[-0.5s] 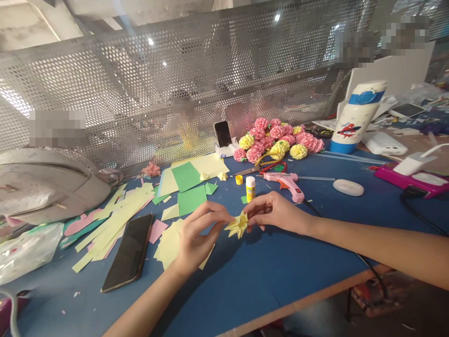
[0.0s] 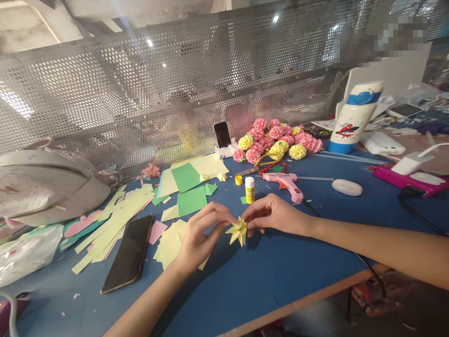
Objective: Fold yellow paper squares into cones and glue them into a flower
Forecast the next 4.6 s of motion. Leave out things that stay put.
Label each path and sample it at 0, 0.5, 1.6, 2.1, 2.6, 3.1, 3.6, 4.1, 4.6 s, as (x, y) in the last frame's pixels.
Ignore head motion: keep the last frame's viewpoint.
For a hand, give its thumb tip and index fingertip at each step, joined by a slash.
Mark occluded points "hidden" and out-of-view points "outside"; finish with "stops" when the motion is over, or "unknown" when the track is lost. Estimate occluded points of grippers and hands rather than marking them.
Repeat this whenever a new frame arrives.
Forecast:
yellow paper flower: (239, 230) (240, 230) (238, 231) (240, 232) (241, 229) (244, 230) (247, 237) stops
left hand: (226, 219)/(237, 226) (229, 220)/(237, 225) (228, 218)/(234, 223) (227, 222)/(238, 228) (229, 229)/(238, 229) (231, 229)/(239, 231) (233, 230)/(241, 234) (231, 235)/(242, 237) (232, 237)/(242, 238)
right hand: (246, 228)/(240, 225) (245, 226)/(238, 225) (245, 228)/(238, 228) (246, 226)/(239, 226) (247, 225)/(241, 222) (248, 227)/(242, 223) (256, 229)/(250, 231) (260, 236)/(252, 236) (269, 237)/(256, 241)

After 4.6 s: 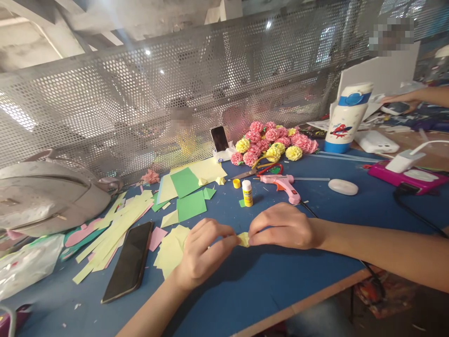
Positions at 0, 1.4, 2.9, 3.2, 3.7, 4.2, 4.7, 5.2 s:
yellow paper flower: (243, 240) (250, 257) (246, 241) (244, 237) (244, 240) (243, 232) (245, 239) (247, 247)
left hand: (229, 241)/(239, 242) (242, 247)/(245, 248) (239, 232)/(243, 232) (241, 234)/(239, 226) (242, 235)/(240, 227) (240, 234)/(237, 220) (243, 239)/(239, 232) (245, 242)/(244, 242)
right hand: (265, 240)/(253, 245) (251, 255)/(248, 247) (248, 233)/(248, 237) (248, 231)/(245, 234) (247, 230)/(249, 236) (248, 229)/(247, 227) (250, 231)/(245, 229) (248, 236)/(248, 238)

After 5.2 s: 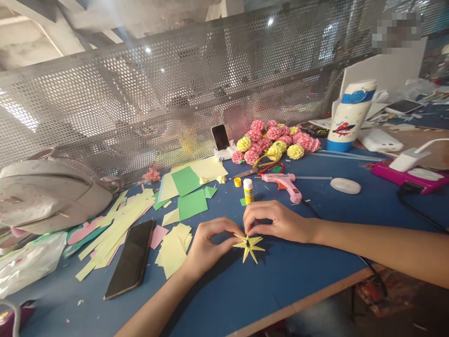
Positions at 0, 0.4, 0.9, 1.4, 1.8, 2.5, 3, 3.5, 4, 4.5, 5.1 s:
yellow paper flower: (248, 245) (249, 247) (239, 220) (239, 218) (237, 217) (235, 217) (236, 221) (238, 225) (241, 227) stops
left hand: (247, 240)/(246, 240) (244, 237)/(246, 242) (230, 218)/(235, 218) (236, 227)/(234, 206) (236, 228)/(234, 207) (234, 227)/(232, 206) (237, 228)/(237, 216) (239, 230)/(235, 213) (244, 233)/(235, 211) (246, 231)/(251, 225) (248, 230)/(254, 226)
right hand: (249, 234)/(249, 236) (247, 232)/(247, 236) (243, 221)/(242, 214) (244, 218)/(246, 206) (244, 213)/(249, 207) (244, 217)/(246, 213) (243, 218)/(243, 215) (244, 223)/(241, 214) (243, 238)/(239, 220) (245, 234)/(235, 223) (243, 232)/(244, 229)

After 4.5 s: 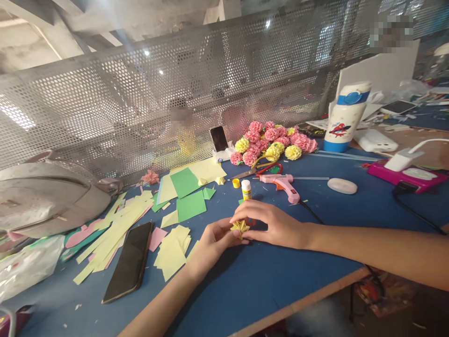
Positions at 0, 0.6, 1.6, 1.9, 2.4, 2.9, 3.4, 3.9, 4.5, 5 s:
right hand: (243, 235)/(233, 224) (241, 233)/(242, 230) (242, 230)/(241, 227) (243, 225)/(238, 220) (244, 225)/(242, 226) (243, 229)/(243, 230) (241, 231)/(243, 229) (243, 229)/(244, 231) (244, 230)/(237, 223) (244, 225)/(240, 224)

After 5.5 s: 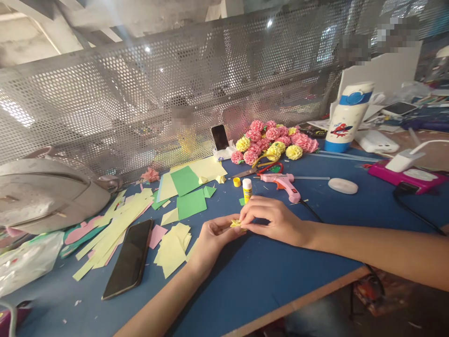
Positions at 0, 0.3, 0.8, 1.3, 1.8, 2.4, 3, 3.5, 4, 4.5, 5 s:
left hand: (244, 228)/(247, 219) (248, 232)/(249, 221) (243, 227)/(247, 221) (245, 228)/(247, 220) (245, 229)/(246, 217) (243, 228)/(247, 221) (245, 229)/(248, 225) (245, 229)/(249, 228) (244, 229)/(248, 228) (245, 228)/(249, 228) (246, 226)/(248, 224)
right hand: (244, 226)/(246, 229) (246, 225)/(242, 227) (245, 220)/(242, 220) (243, 225)/(244, 227) (243, 224)/(246, 226) (246, 217)/(243, 218) (245, 224)/(243, 221) stops

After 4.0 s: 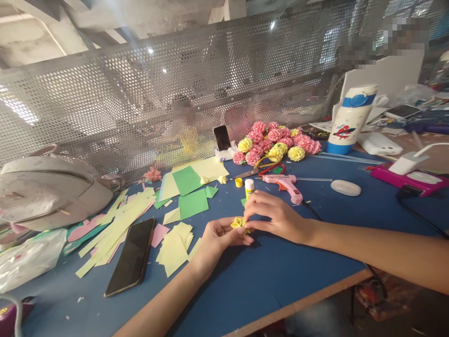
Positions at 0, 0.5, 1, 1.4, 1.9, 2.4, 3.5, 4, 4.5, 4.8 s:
left hand: (247, 229)/(250, 228) (247, 228)/(251, 228) (249, 226)/(250, 224) (249, 227)/(250, 223) (250, 232)/(250, 219) (241, 222)/(248, 219) (245, 228)/(251, 221) (248, 229)/(251, 218) (246, 228)/(248, 219) (247, 229)/(250, 222)

